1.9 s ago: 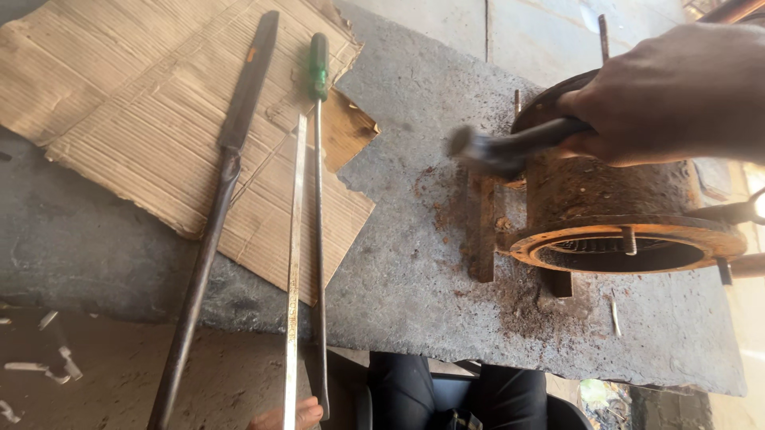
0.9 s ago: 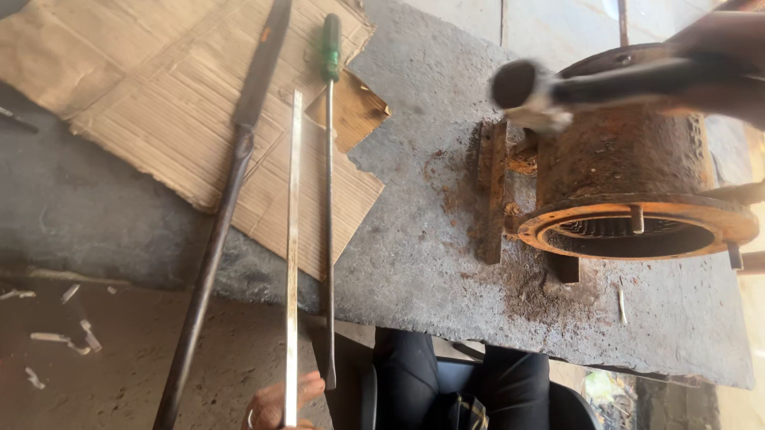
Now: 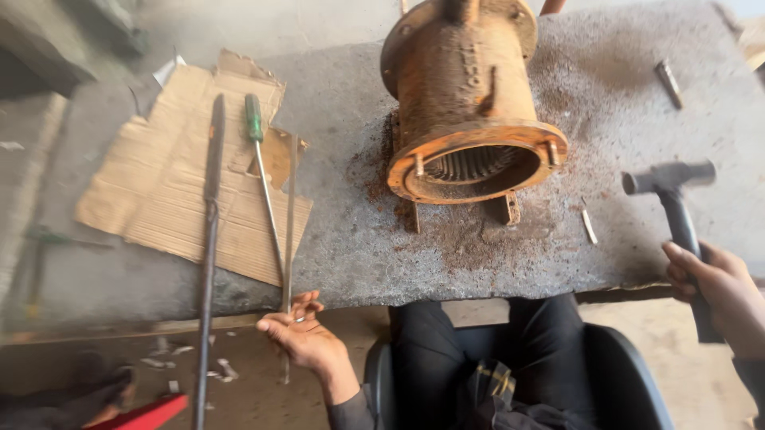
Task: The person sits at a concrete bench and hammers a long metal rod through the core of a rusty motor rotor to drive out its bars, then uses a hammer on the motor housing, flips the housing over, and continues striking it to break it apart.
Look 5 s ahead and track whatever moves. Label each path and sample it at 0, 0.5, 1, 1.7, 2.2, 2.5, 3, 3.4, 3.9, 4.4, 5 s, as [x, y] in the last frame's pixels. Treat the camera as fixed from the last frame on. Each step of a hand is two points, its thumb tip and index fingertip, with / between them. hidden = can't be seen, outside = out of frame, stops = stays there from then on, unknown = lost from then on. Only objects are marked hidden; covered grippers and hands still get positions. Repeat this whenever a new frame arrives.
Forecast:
hammer: [678, 219] [650, 217] [656, 210] stops
rusty motor housing: [464, 102] [464, 102] [464, 102] [464, 105] [468, 126] [478, 112] [493, 87] [498, 92] [481, 87] [477, 91] [537, 225]
flat metal strip: [289, 251] [294, 246] [293, 219] stops
left hand: [258, 326]/[288, 318] [290, 314]/[309, 307] [356, 278]/[354, 269] [405, 174]/[379, 167] [409, 159]/[374, 154] [413, 153]/[398, 154] unknown
right hand: [672, 247]/[670, 256] [635, 236]/[658, 235] [599, 236]/[624, 203] [515, 137]/[535, 125] [519, 121]/[539, 114] [549, 86]/[558, 74] [565, 66]/[568, 49] [570, 70]/[569, 53] [567, 138]/[570, 117] [573, 160]/[588, 133] [647, 187]/[631, 216]

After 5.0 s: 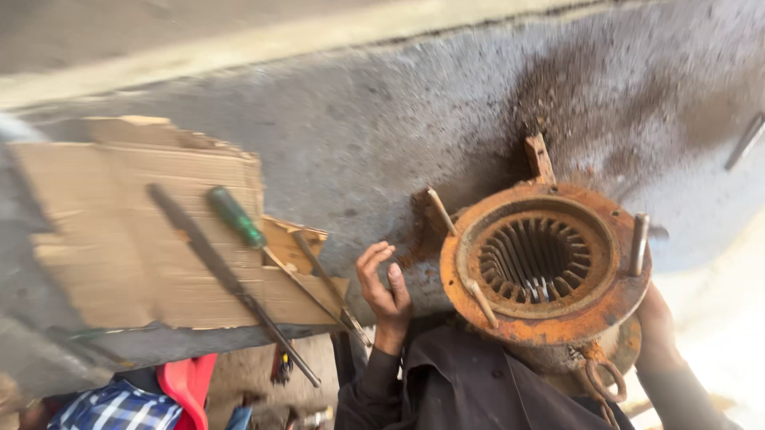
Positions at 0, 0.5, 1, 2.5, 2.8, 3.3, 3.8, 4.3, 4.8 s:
rusty motor housing: [544, 275] [565, 318] [560, 320] [554, 323] [562, 301] [547, 254] [527, 240] [542, 278] [562, 313]
left hand: [393, 265]/[387, 252] [414, 257]/[412, 251] [420, 255]/[419, 249] [439, 196]/[445, 191] [360, 222]/[369, 215] [421, 306]/[421, 293] [509, 338]/[472, 298] [527, 336]/[488, 324] [553, 373]/[531, 350]
right hand: [639, 279]/[615, 274] [661, 295]/[636, 291] [643, 291]/[618, 288] [618, 273]/[594, 272] [632, 259]/[607, 256] [638, 252]/[603, 241] [631, 232]/[597, 239] [595, 301]/[601, 269] [590, 307]/[614, 288]

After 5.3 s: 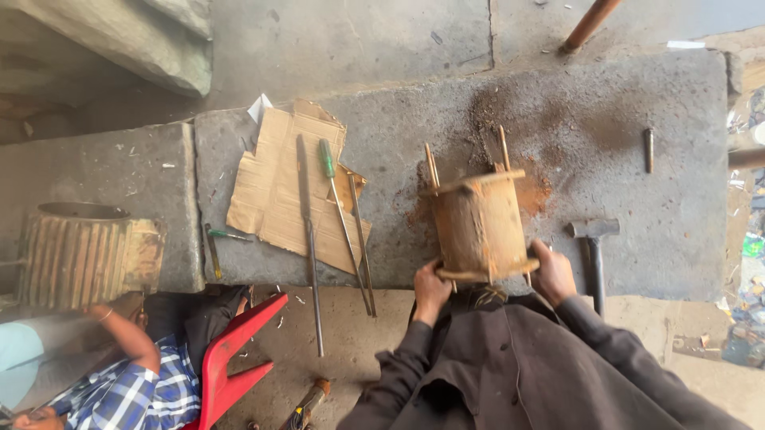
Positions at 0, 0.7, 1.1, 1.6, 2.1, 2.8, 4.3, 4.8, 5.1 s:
rusty motor housing: [480, 227] [486, 261] [486, 257] [483, 252] [482, 228] [500, 169] [499, 175] stops
left hand: [454, 262]/[448, 247] [455, 274]/[451, 258] [454, 273]/[451, 259] [455, 292]/[449, 276] [450, 280]/[438, 276] [466, 175]/[446, 172] [484, 339]/[484, 320] [487, 369]/[475, 353] [459, 410]/[446, 395]
right hand: [520, 257]/[526, 249] [524, 289]/[527, 267] [526, 285]/[530, 267] [524, 289]/[537, 283] [530, 269]/[542, 260] [539, 164]/[539, 163] [562, 309]/[567, 307] [652, 392]/[649, 387] [588, 352]/[587, 342]

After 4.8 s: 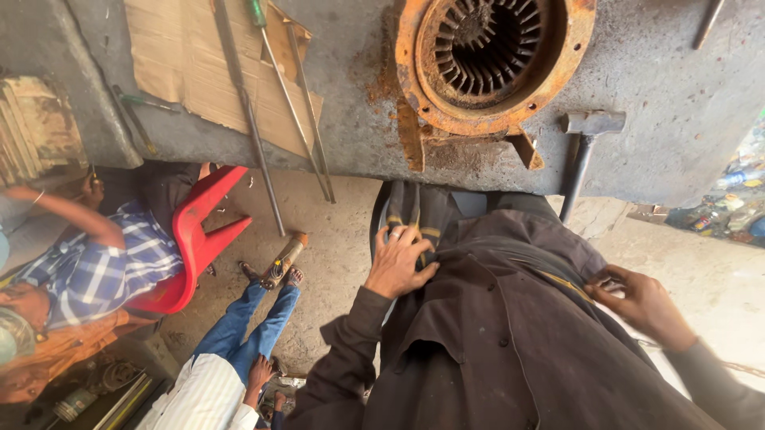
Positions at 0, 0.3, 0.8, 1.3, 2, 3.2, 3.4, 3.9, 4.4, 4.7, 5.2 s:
hammer: [583, 155] [583, 155] [583, 155] [591, 154] [599, 77] [719, 111] [723, 135] [652, 110] [610, 110] [345, 146] [327, 220]
rusty motor housing: [490, 48] [490, 48] [490, 48] [490, 34] [489, 36] [486, 36] stops
left hand: [437, 268]/[429, 252] [407, 297]/[397, 282] [413, 211]/[401, 189] [439, 120]/[398, 80] [434, 113]/[392, 76] [433, 109]/[390, 76] [431, 111]/[389, 78] [432, 114]/[392, 83] [473, 170]/[479, 127] [388, 176]/[396, 155] [323, 202]/[326, 212]
right hand: [591, 291]/[590, 283] [542, 257]/[545, 247] [576, 183]/[606, 176] [567, 162]/[559, 173] [603, 93]/[612, 105] [701, 112]/[709, 125] [695, 112]/[707, 121] [634, 127]/[640, 133] [565, 225]/[563, 207] [404, 247]/[390, 214] [698, 125]/[687, 115]

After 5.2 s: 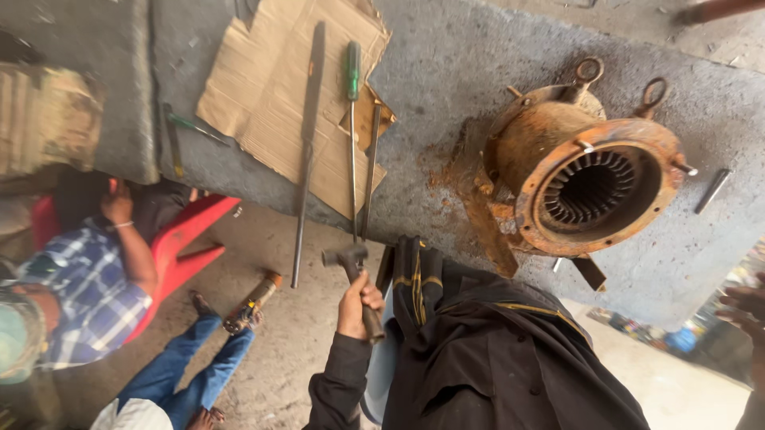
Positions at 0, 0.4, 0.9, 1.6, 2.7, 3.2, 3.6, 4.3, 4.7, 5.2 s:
hammer: [361, 287] [466, 173] [362, 169] [358, 157] [434, 71] [509, 86] [383, 120] [403, 251] outside [692, 375]
left hand: [363, 269]/[364, 279] [467, 189]/[475, 207] [381, 173]/[397, 189] [374, 160]/[389, 176] [443, 114]/[435, 132] [505, 130]/[497, 146] [383, 131]/[402, 147] [426, 250]/[441, 268] outside/[687, 402] [515, 271]/[504, 245]
right hand: [723, 287]/[707, 274] [679, 287]/[668, 278] [694, 297]/[686, 291] [700, 299]/[690, 295] [680, 306]/[669, 302] [672, 303]/[660, 302] [680, 309]/[671, 306] [609, 342]/[578, 316] [573, 362]/[569, 359] [642, 343]/[646, 359]

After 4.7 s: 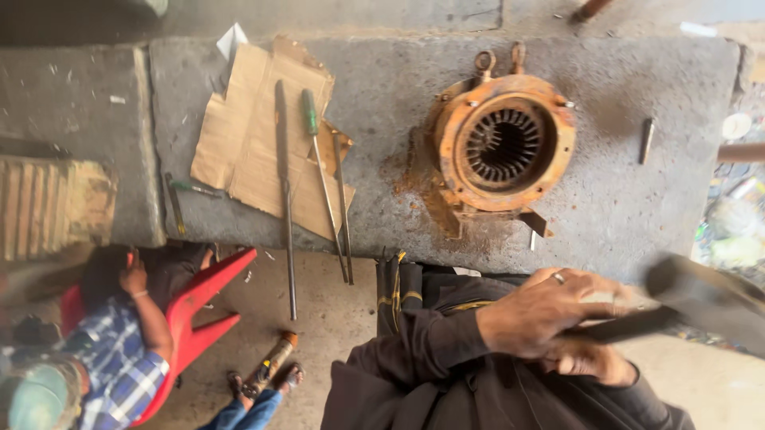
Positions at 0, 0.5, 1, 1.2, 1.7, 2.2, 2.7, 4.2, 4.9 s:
hammer: [646, 320] [682, 311] [603, 228] [654, 236] [584, 171] [628, 126] [622, 162] [587, 168] [587, 168]
rusty motor housing: [500, 143] [500, 143] [471, 156] [471, 156] [478, 157] [482, 156] [483, 159] [494, 150] [477, 186]
left hand: [601, 349]/[613, 290] [456, 228]/[445, 211] [421, 207]/[412, 192] [422, 210]/[412, 195] [432, 212]/[411, 199] [436, 216]/[412, 207] [440, 218]/[419, 206] [451, 191]/[440, 166] [429, 232]/[420, 195]
right hand: [542, 311]/[544, 313] [632, 299]/[641, 313] [572, 255]/[569, 258] [612, 244]/[613, 248] [568, 227]/[563, 226] [585, 175]/[586, 170] [602, 211]/[601, 208] [499, 31]/[510, 45] [481, 89]/[486, 112]

